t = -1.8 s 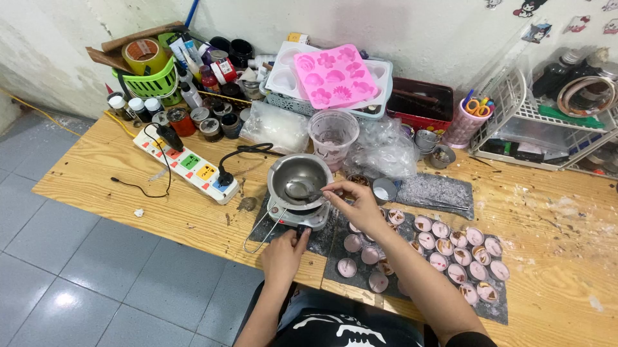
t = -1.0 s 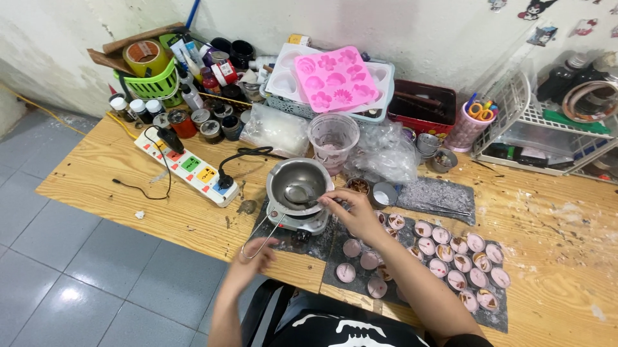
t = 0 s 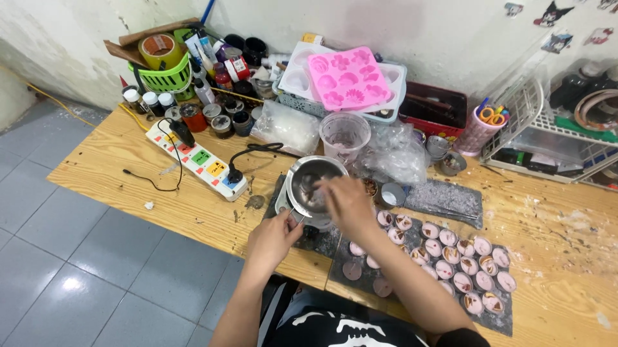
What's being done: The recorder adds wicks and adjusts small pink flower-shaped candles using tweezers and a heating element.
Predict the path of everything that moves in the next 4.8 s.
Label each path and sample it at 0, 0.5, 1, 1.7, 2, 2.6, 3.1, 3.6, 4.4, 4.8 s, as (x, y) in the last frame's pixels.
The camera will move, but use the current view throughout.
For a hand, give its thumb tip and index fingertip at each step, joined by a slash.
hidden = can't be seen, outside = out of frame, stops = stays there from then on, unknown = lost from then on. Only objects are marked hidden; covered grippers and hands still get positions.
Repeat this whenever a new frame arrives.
metal spoon: (316, 189) (321, 183) (318, 177) (326, 175) (323, 172) (319, 172) stops
left hand: (302, 229)/(292, 231) (299, 216)/(287, 204) (292, 213)/(285, 197) stops
right hand: (321, 192)/(317, 187) (331, 187)/(331, 182) (329, 165)/(327, 165) (330, 170)/(335, 169) (326, 155)/(330, 161) (327, 151)/(328, 158) (319, 161)/(317, 165) (324, 175)/(326, 172) (323, 159)/(324, 162) (325, 170)/(324, 166)

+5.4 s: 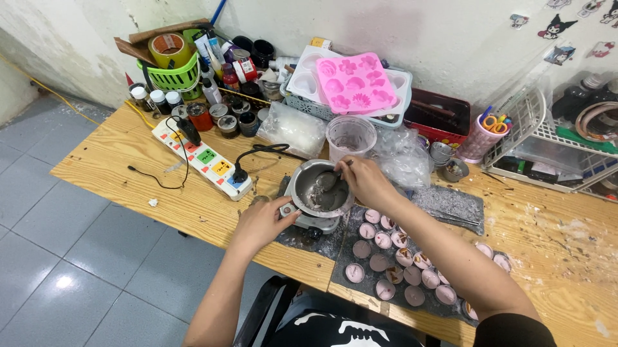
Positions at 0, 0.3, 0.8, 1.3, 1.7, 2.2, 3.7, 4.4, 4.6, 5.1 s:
right hand: (341, 164)/(339, 170) (342, 162)/(344, 171) (342, 160)/(342, 172) (336, 165)/(334, 177) (334, 171)/(336, 170) (332, 188)/(328, 180) (340, 179)/(340, 175) (336, 171)/(334, 172) (337, 173)/(336, 173) (340, 172)/(341, 170)

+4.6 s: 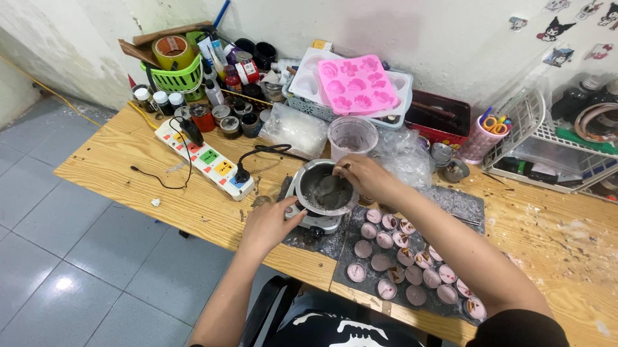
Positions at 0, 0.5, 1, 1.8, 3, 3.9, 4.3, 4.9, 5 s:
metal spoon: (331, 180) (336, 179) (333, 181) (337, 178) (336, 192) (330, 200) (334, 190) stops
right hand: (339, 171)/(338, 172) (342, 171)/(343, 169) (341, 174)/(340, 173) (349, 177)/(343, 172) (346, 190)/(341, 183) (339, 213)/(341, 206) (344, 199)/(343, 194) stops

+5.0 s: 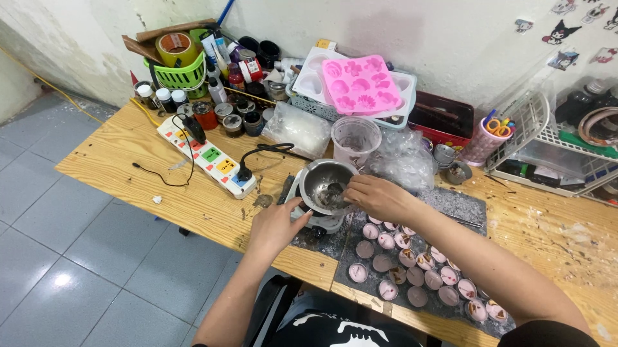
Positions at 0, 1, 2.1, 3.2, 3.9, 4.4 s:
metal spoon: (337, 190) (340, 188) (347, 186) (337, 207) (340, 188) (347, 186)
left hand: (310, 215)/(300, 202) (311, 215)/(301, 202) (310, 220)/(301, 205) (312, 226)/(301, 208) (306, 214)/(295, 199) (304, 215)/(287, 189)
right hand: (349, 204)/(346, 196) (352, 200)/(349, 193) (360, 185)/(353, 175) (351, 211)/(349, 206) (353, 193)/(355, 187) (362, 187)/(364, 171)

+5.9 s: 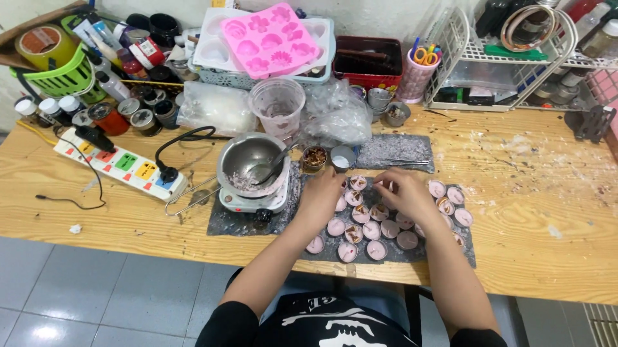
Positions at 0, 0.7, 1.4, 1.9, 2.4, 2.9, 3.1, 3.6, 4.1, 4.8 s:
left hand: (342, 192)/(342, 181) (335, 180)/(334, 177) (367, 174)/(360, 167) (367, 177)/(364, 168) (363, 173)/(360, 167) (337, 152)/(335, 150) (323, 152)/(318, 150) (362, 172)/(361, 166) (363, 176)/(360, 171) (366, 181)/(361, 151)
right hand: (376, 188)/(375, 183) (372, 190)/(371, 186) (372, 181)/(368, 164) (372, 178)/(361, 173) (375, 172)/(361, 172) (381, 166)/(366, 167) (382, 165)/(366, 164) (380, 167)/(365, 164) (374, 175)/(369, 163) (370, 174)/(367, 162)

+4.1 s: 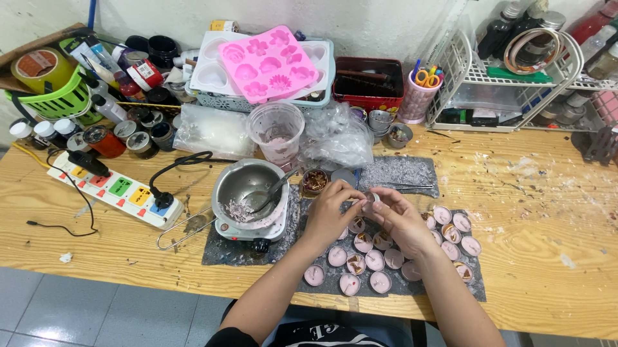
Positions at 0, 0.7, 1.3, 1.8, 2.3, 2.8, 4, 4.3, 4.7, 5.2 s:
pink tealight candle: (371, 200) (362, 196) (290, 187) (252, 209) stops
left hand: (364, 207)/(360, 201) (367, 212)/(362, 180) (367, 217)/(356, 192) (357, 211)/(352, 190) (358, 209)/(351, 192) (359, 209)/(353, 193) (353, 198)/(339, 180) (344, 209)/(344, 193) (352, 213)/(352, 201) (353, 209)/(352, 206)
right hand: (375, 205)/(370, 191) (371, 204)/(368, 191) (293, 192)/(289, 181) (275, 184)/(279, 156) (277, 172)/(287, 162) (282, 190)/(287, 186) (300, 188)/(297, 169) (371, 188)/(370, 177) (371, 217)/(363, 198) (365, 221)/(363, 198)

